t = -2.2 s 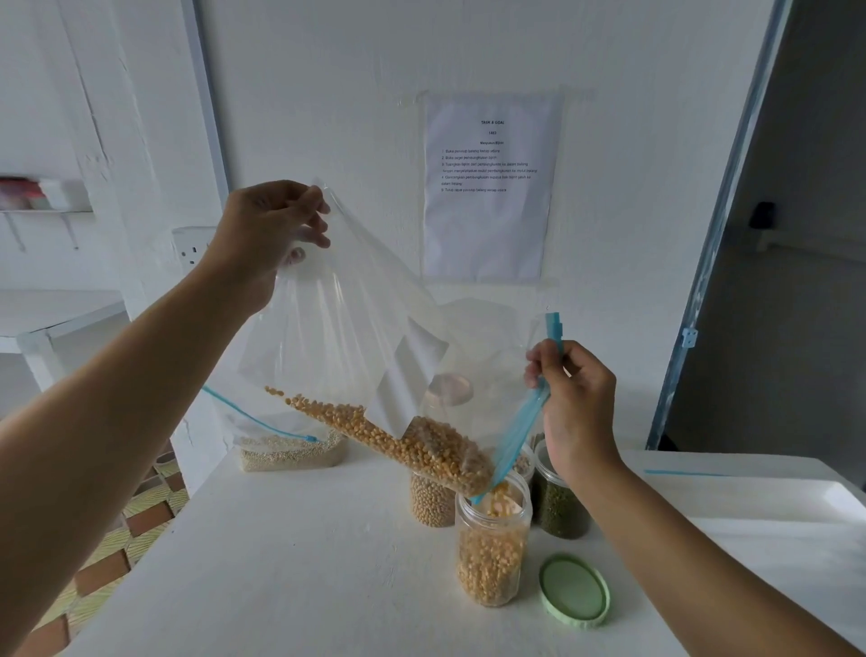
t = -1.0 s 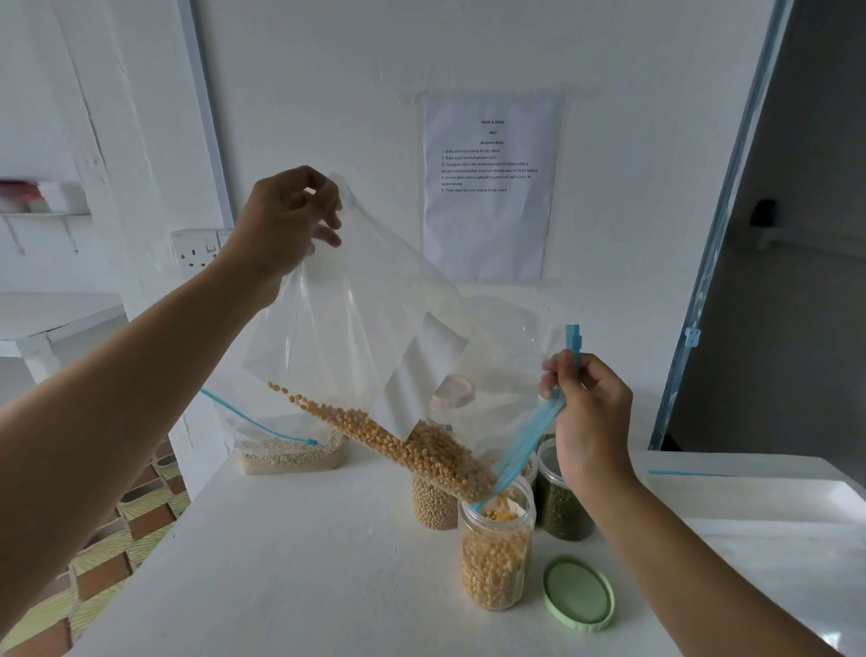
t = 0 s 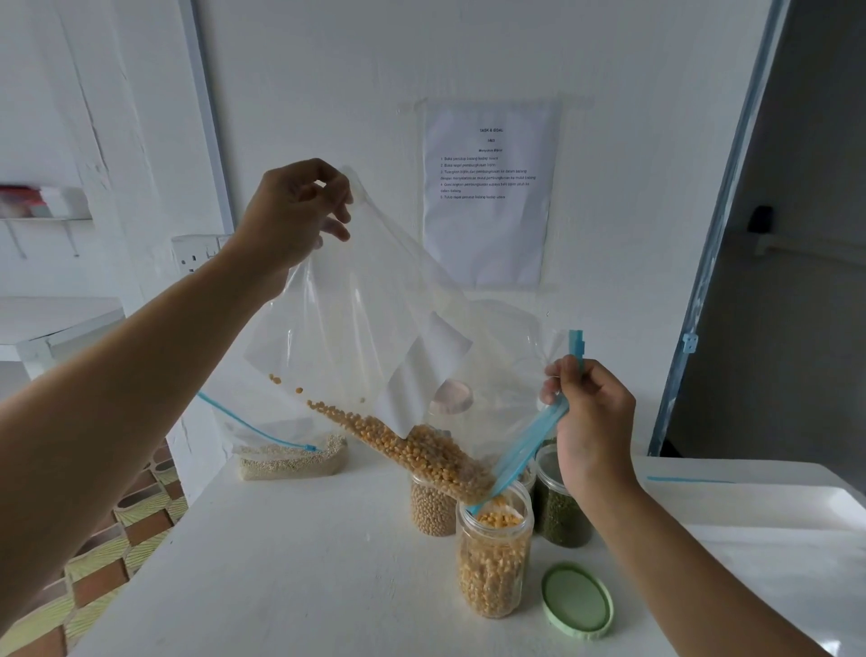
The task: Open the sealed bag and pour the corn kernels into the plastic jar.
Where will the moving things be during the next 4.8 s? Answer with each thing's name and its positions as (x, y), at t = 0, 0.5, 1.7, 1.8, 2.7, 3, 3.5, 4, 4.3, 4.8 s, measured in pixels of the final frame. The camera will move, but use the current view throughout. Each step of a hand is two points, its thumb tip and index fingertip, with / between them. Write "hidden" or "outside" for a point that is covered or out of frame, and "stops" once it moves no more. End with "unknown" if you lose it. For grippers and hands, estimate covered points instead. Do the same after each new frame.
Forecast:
clear zip bag with blue seal: (409, 358) (413, 358) (423, 360) (423, 360) (423, 356) (425, 361) (432, 362) (425, 346) (429, 342) (435, 341)
left hand: (343, 186)/(351, 204) (352, 180)/(358, 201) (363, 182)/(368, 205) (361, 183)/(367, 206) (361, 194)/(371, 209) (361, 198)/(373, 214) (378, 192)/(384, 215) (376, 176)/(383, 195) (391, 171)/(401, 190) (417, 165)/(425, 185)
right hand: (567, 355)/(546, 374) (572, 358)/(553, 377) (583, 368)/(565, 386) (583, 367)/(562, 386) (580, 363)/(560, 381) (584, 368)/(563, 388) (591, 370)/(570, 386) (586, 362)/(566, 380) (589, 370)/(569, 387) (596, 378)/(575, 399)

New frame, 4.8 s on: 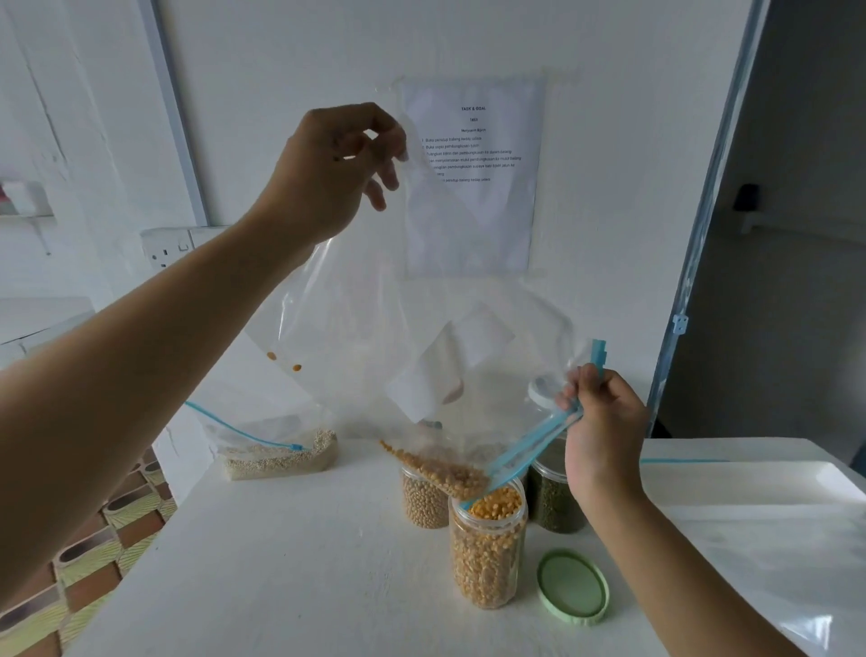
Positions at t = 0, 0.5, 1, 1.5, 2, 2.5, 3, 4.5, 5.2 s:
clear zip bag with blue seal: (419, 332) (424, 329) (424, 331) (428, 326) (436, 341) (442, 326) (452, 330) (451, 336) (421, 359)
left hand: (392, 143)/(402, 165) (393, 143)/(400, 170) (388, 142)/(394, 167) (399, 144)/(407, 166) (398, 147)/(404, 169) (445, 130)/(449, 159) (461, 122)/(458, 152) (454, 147)/(449, 174) (298, 358)/(286, 311)
right hand: (587, 364)/(567, 387) (590, 362)/(571, 385) (593, 356)/(573, 381) (600, 359)/(581, 383) (610, 357)/(587, 375) (607, 376)/(588, 394) (614, 377)/(594, 392) (605, 381)/(589, 397) (576, 366)/(558, 380)

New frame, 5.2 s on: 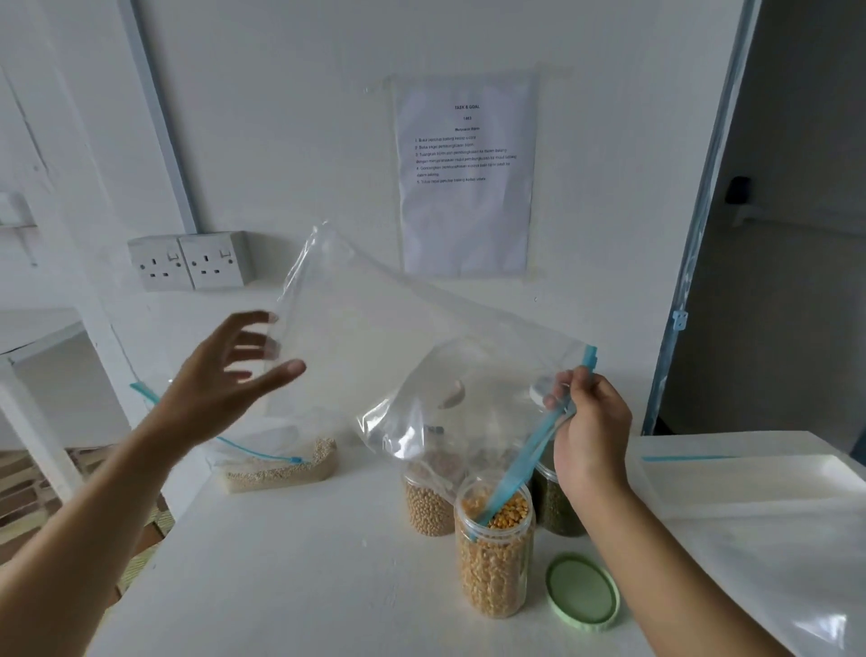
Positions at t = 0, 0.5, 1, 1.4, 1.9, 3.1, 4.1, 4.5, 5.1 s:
clear zip bag with blue seal: (422, 366) (444, 384) (453, 361) (480, 325) (500, 333) (483, 345) (491, 366) (490, 382) (496, 404)
left hand: (295, 371)/(281, 321) (391, 446)/(370, 422) (365, 364)/(372, 361) (438, 342)/(413, 323) (443, 330)/(427, 324) (402, 349)/(395, 359) (465, 435)/(463, 374) (468, 443)/(465, 391) (468, 487)/(448, 418)
right hand: (581, 368)/(563, 384) (586, 368)/(567, 378) (593, 373)/(577, 386) (604, 384)/(589, 388) (611, 399)/(594, 403) (610, 400)/(593, 407) (597, 423)/(590, 426) stops

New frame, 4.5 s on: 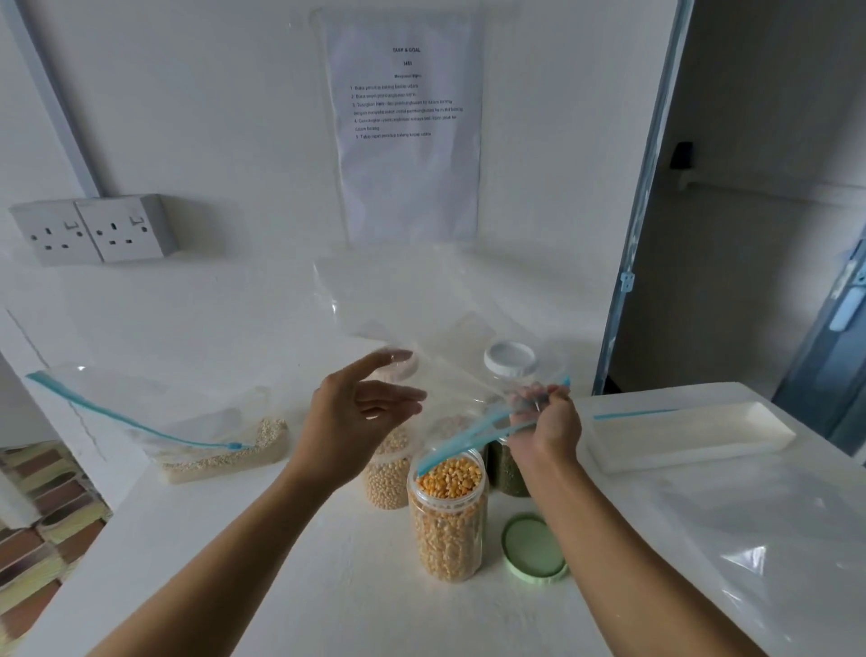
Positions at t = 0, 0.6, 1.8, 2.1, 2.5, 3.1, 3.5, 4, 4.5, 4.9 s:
clear zip bag with blue seal: (440, 350) (447, 372) (442, 391) (438, 391) (439, 393) (409, 367) (331, 343) (232, 364) (288, 387) (410, 347)
left hand: (417, 413)/(412, 361) (418, 458)/(397, 390) (415, 436)/(406, 404) (432, 452)/(411, 401) (433, 455)/(420, 401) (325, 375)/(313, 360) (201, 309)/(223, 272) (66, 244)/(106, 285) (180, 277)/(201, 299) (331, 234)/(346, 252)
right hand: (547, 389)/(544, 390) (545, 386)/(540, 389) (544, 388)/(533, 392) (543, 381)/(532, 384) (545, 383)/(533, 384) (493, 324)/(485, 324) (438, 271)/(432, 260) (344, 264)/(351, 223) (425, 255)/(414, 267) (562, 219)/(548, 229)

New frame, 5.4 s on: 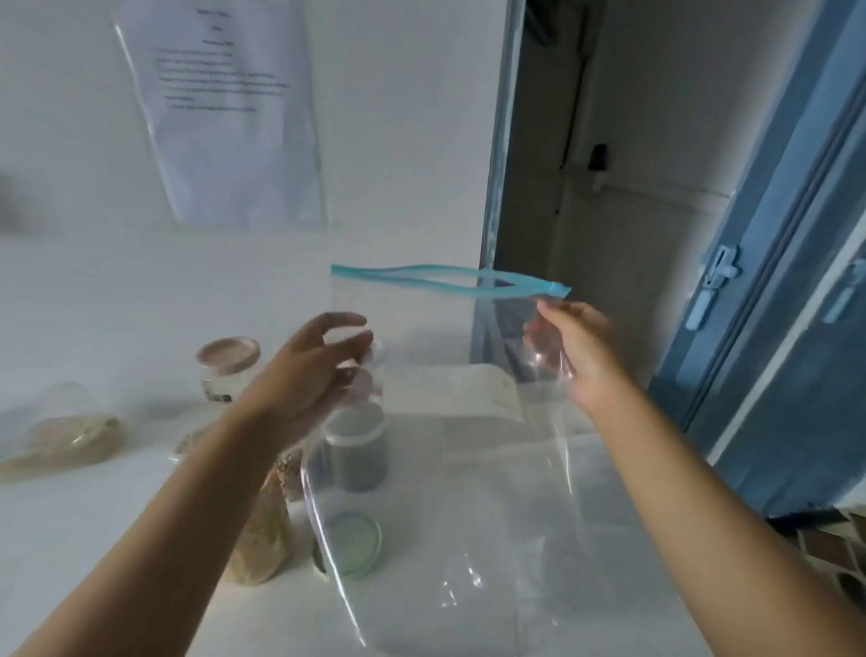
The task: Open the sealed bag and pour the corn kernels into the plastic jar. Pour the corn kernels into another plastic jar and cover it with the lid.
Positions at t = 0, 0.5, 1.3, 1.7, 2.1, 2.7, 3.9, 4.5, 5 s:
clear zip bag with blue seal: (453, 454) (575, 484) (601, 515) (594, 516) (593, 515) (578, 503) (560, 482) stops
green jar lid: (348, 545) (348, 545) (348, 545) (348, 545) (348, 545) (348, 545) (348, 545) (348, 545) (331, 540)
long white rectangular tray: (537, 429) (537, 429) (537, 429) (537, 429) (524, 424) (509, 350) (540, 431) stops
left hand: (368, 334)/(371, 324) (508, 401)/(475, 373) (563, 499)/(530, 482) (536, 469)/(510, 470) (467, 462)/(464, 446) (456, 372)/(462, 372) (503, 440)/(504, 442) (234, 479)/(234, 463) (250, 510)/(228, 443)
right hand: (536, 302)/(545, 304) (601, 374)/(608, 367) (592, 500)/(569, 447) (586, 490)/(559, 438) (579, 488)/(560, 430) (559, 487)/(537, 436) (550, 447)/(537, 448) (335, 531)/(330, 504) (305, 559)/(309, 515)

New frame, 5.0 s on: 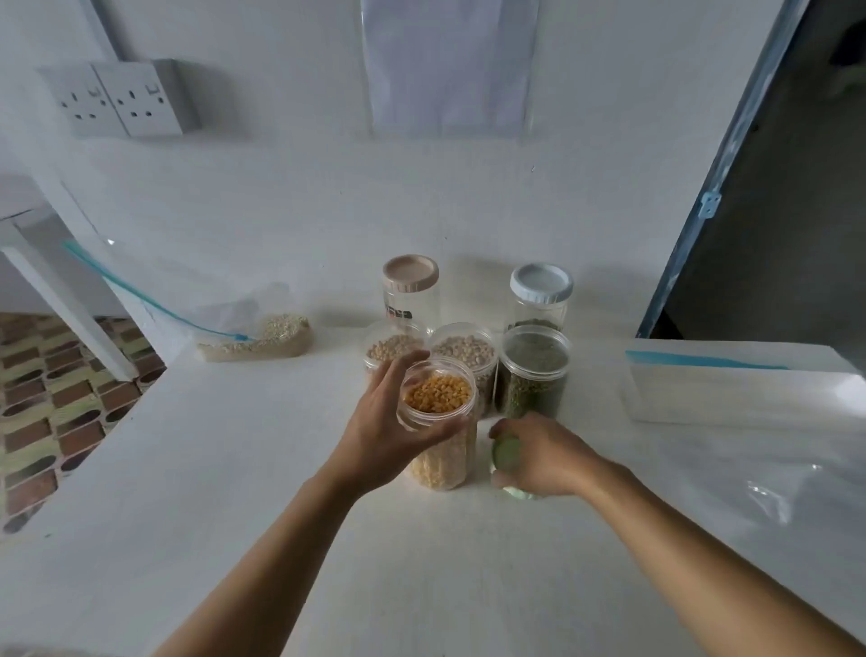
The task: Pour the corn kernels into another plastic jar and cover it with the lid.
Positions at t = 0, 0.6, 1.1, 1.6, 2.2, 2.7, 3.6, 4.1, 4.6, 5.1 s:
green jar lid: (510, 465) (462, 339) (433, 381) (426, 384) (424, 384) (422, 387) (428, 391) (418, 390) (423, 387) (433, 384)
left hand: (466, 425)/(434, 356) (450, 430)/(431, 363) (456, 417)/(427, 363) (446, 422)/(429, 371) (447, 420)/(432, 367) (447, 422)/(432, 370) (453, 421)/(444, 365) (452, 433)/(436, 368) (448, 439)/(441, 388) (418, 414)/(423, 376)
right hand: (490, 477)/(487, 436) (446, 349)/(473, 306) (419, 418)/(439, 371) (414, 422)/(386, 359) (410, 423)/(388, 369) (405, 419)/(380, 371) (375, 384)/(424, 357) (388, 414)/(395, 348) (394, 416)/(393, 367) (441, 363)/(435, 353)

